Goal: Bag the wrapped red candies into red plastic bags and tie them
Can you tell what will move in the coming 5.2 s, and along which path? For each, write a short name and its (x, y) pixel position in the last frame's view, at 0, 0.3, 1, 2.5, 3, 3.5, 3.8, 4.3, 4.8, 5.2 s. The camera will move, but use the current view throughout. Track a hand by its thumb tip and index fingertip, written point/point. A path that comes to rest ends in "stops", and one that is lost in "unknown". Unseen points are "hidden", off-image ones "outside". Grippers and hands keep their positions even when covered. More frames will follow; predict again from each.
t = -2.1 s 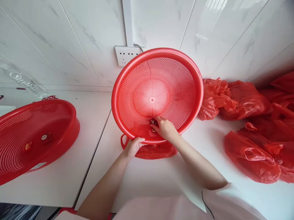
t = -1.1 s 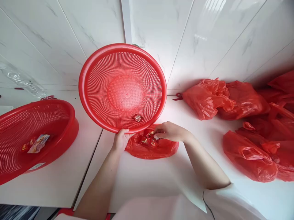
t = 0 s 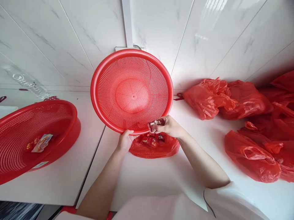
red plastic colander: (132, 93) (127, 94) (133, 93) (36, 175) outside (23, 164) (9, 155) (18, 151) stops
red plastic colander: (32, 138) (32, 138) (32, 138) hidden (125, 107) (124, 107) (125, 108) (126, 104) stops
dark red candy with white pattern: (155, 125) (156, 131) (160, 140) stops
right hand: (153, 127)/(150, 127) (156, 136)/(149, 134) (162, 118)/(162, 109) (151, 154)/(152, 146) (71, 179)/(73, 162) (76, 160)/(74, 147) (61, 172)/(74, 133) (159, 142)/(155, 143) (173, 141)/(173, 138) (169, 138)/(169, 137)

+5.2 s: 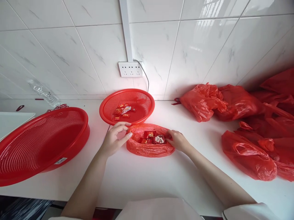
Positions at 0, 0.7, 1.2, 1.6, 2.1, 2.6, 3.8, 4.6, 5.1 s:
red plastic bag with dark candies: (150, 141) (150, 135) (150, 139) (150, 137) (150, 136) (148, 137) (141, 133) (145, 129) (159, 130)
left hand: (131, 134)/(130, 134) (132, 117)/(136, 109) (129, 115)/(131, 104) (142, 120)/(140, 119) (141, 114)/(142, 112) (152, 133)/(151, 122) (139, 122)/(143, 123) (132, 118)/(129, 122) (121, 123)/(115, 128)
right hand: (167, 138)/(167, 137) (172, 117)/(170, 117) (172, 130)/(168, 132) (172, 133)/(167, 133) (173, 116)/(174, 116) (152, 118)/(150, 118) (153, 113)/(144, 110) (160, 104)/(165, 115) (189, 102)/(198, 111)

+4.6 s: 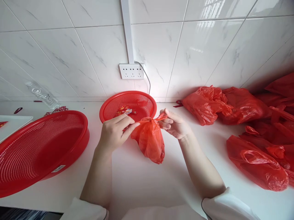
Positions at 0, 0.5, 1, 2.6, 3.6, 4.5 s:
red plastic bag with dark candies: (151, 139) (167, 142) (164, 149) outside outside outside
red bag stuffed with spare bags: (205, 105) (205, 105) (205, 105) (205, 105) (192, 104) (176, 136)
left hand: (135, 125)/(132, 129) (123, 130)/(117, 136) (139, 130)/(134, 136) (140, 129)/(137, 130) (138, 128)/(135, 131) (171, 145)/(164, 142)
right hand: (165, 110)/(170, 121) (196, 107)/(206, 118) (156, 138)/(159, 129) outside (200, 100)/(201, 102) (192, 99)/(191, 104)

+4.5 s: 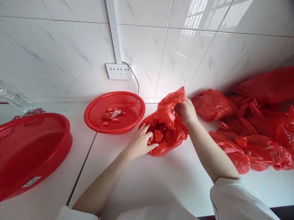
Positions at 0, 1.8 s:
red bag stuffed with spare bags: (163, 136) (180, 105)
thin red plastic bag: (169, 108) (155, 153)
left hand: (158, 144)/(152, 142) (116, 121)/(124, 117)
right hand: (176, 101)/(175, 105) (178, 129)/(181, 126)

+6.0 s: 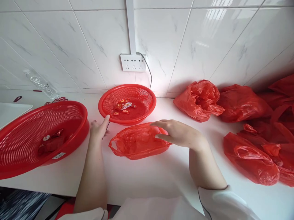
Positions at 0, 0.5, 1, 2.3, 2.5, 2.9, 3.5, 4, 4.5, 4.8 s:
red plastic colander: (131, 102) (134, 100) (139, 98) (138, 98) (138, 98) (138, 98) (140, 98) stops
white and pink snack packet: (127, 106) (127, 106) (140, 116) (148, 110) (149, 110) (147, 132) stops
red candy with round white seal: hidden hidden hidden (141, 117) (141, 117) (141, 117) (143, 120) (145, 122) (147, 129) (145, 147)
right hand: (158, 135)/(150, 128) (158, 129)/(151, 125) (145, 122)/(143, 117) (149, 115)/(150, 112) (152, 112)/(151, 112) (152, 134)/(148, 131) (142, 132)/(140, 120) (146, 122)/(147, 124) (147, 127)/(147, 131) (143, 126)/(140, 126)

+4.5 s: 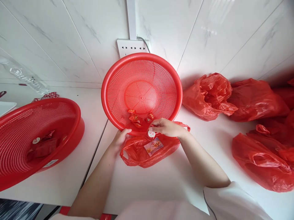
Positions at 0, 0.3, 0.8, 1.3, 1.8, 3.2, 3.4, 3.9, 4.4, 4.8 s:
red candy with round white seal: (151, 133) (149, 154) stops
red and gold wrapped candy: hidden (139, 125) (140, 125) (143, 127) (147, 123) (144, 144) stops
small red wrapped candy: hidden hidden hidden hidden hidden (153, 127) (153, 136) (149, 150) stops
red and gold wrapped candy: hidden hidden hidden hidden hidden (147, 119) (147, 119) (149, 122) (153, 124) (153, 121)
right hand: (151, 131)/(151, 135) (146, 129)/(142, 128) (144, 136)/(139, 128) (145, 129)/(142, 129) (149, 125)/(147, 124) (153, 127)/(155, 132) (154, 138)/(153, 138) (147, 127)/(146, 118) (154, 127)/(152, 128) (155, 121)/(152, 122)

